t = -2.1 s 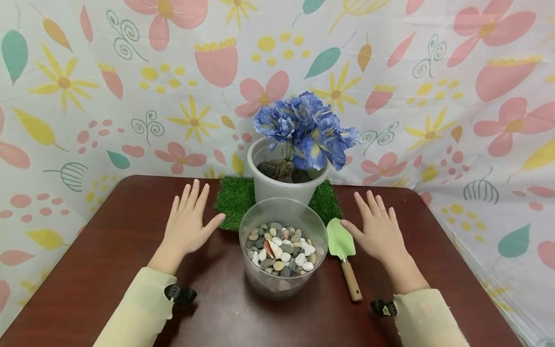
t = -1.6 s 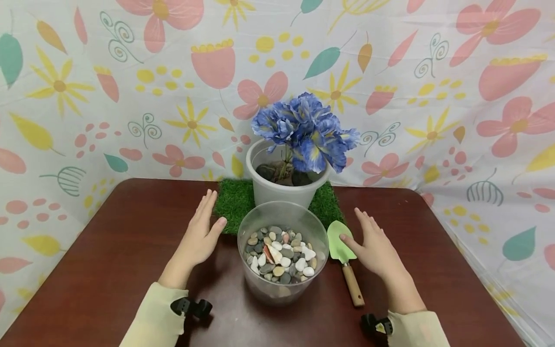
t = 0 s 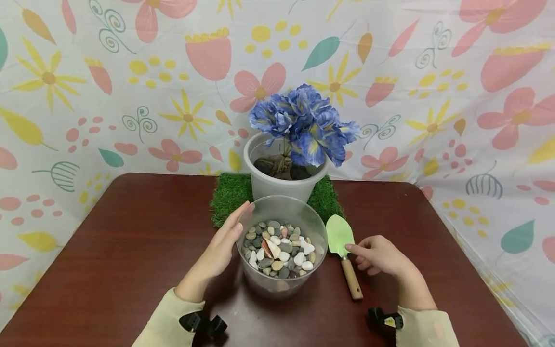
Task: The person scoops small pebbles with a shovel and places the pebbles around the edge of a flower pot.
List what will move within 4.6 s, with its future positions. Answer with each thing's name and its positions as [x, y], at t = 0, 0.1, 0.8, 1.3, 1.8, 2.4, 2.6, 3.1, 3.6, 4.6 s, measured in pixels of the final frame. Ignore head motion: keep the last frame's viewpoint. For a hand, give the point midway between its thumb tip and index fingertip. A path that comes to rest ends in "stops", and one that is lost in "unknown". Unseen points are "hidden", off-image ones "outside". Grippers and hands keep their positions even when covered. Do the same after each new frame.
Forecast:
green trowel with wooden handle: [343, 251] [343, 251] [342, 250] [345, 249] [350, 237] [351, 226] [353, 225] [356, 214] [365, 198] [336, 201]
right hand: [359, 252] [357, 255] [353, 266] [362, 264] [371, 242] [388, 221] [391, 218] [404, 211] [417, 198] [387, 191]

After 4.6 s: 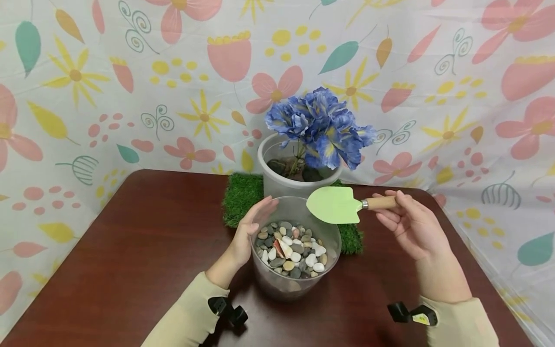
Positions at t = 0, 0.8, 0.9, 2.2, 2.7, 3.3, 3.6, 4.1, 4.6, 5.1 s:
green trowel with wooden handle: [349, 204] [332, 210] [331, 211] [305, 222] [306, 224] [310, 242] [300, 241] [302, 241] [298, 244] [297, 247]
scoopful of pebbles with a striped seashell: [282, 249] [282, 249] [282, 249] [282, 249] [281, 249] [275, 259] stops
right hand: [403, 195] [376, 185] [372, 184] [338, 203] [339, 208] [344, 217] [334, 225] [329, 234] [325, 243] [325, 248]

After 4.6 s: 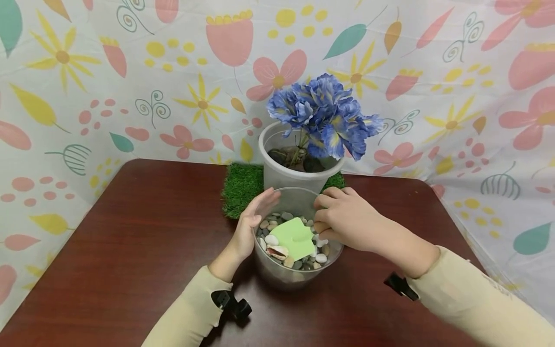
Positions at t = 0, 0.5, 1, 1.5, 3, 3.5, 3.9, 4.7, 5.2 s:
scoopful of pebbles with a striped seashell: [277, 251] [275, 251] [275, 251] [276, 252] [277, 238] stops

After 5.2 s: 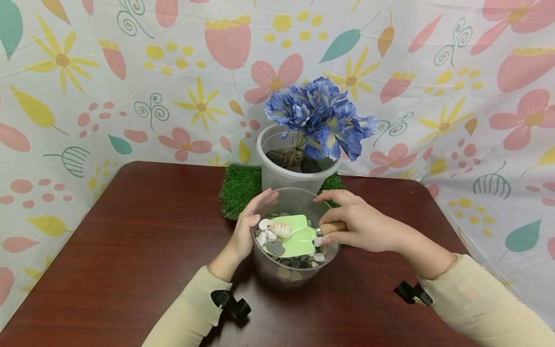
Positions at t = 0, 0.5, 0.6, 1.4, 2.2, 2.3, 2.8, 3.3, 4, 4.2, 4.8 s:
green trowel with wooden handle: [304, 234] [307, 231] [308, 230] [317, 221] [318, 202] [318, 200] [316, 198] [313, 195] [317, 185] [318, 182] [325, 174]
scoopful of pebbles with a striped seashell: [274, 234] [277, 230] [278, 228] [287, 218] [292, 196] [292, 194] [290, 190] [288, 187] [292, 175] [294, 172] [303, 162]
right hand: [330, 238] [335, 235] [336, 234] [344, 227] [346, 211] [346, 210] [342, 206] [340, 204] [347, 196] [351, 193] [354, 186]

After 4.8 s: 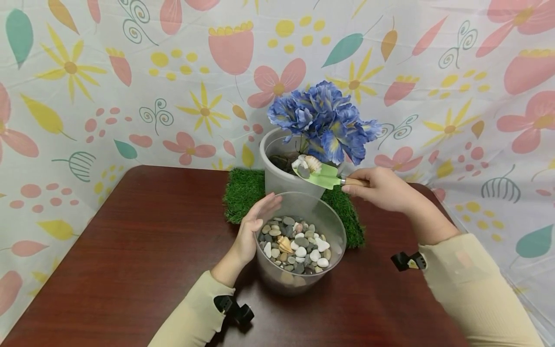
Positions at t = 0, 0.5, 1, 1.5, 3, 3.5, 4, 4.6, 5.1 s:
green trowel with wooden handle: [328, 177] [330, 170] [330, 165] [329, 163] [334, 167] [332, 170] [328, 175] [327, 187] [321, 200]
scoopful of pebbles with a striped seashell: [306, 166] [311, 157] [314, 151] hidden hidden hidden hidden hidden hidden
right hand: [357, 190] [355, 182] [355, 178] [356, 177] [359, 184] [357, 187] [353, 190] [356, 198] [355, 209]

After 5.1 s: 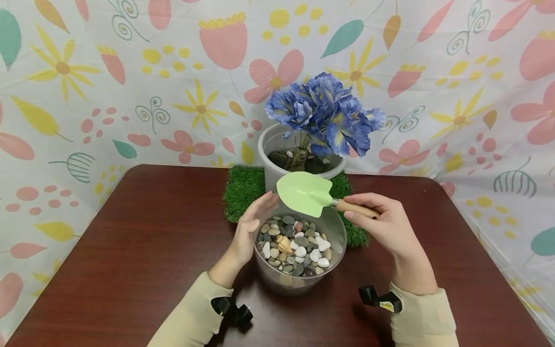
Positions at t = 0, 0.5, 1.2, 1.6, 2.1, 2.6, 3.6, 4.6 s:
green trowel with wooden handle: [320, 199] [318, 207] [322, 211] [319, 212] [314, 216] [304, 220] [298, 230] [289, 240]
right hand: [356, 208] [353, 216] [352, 215] [349, 218] [344, 222] [334, 229] [328, 241] [324, 253]

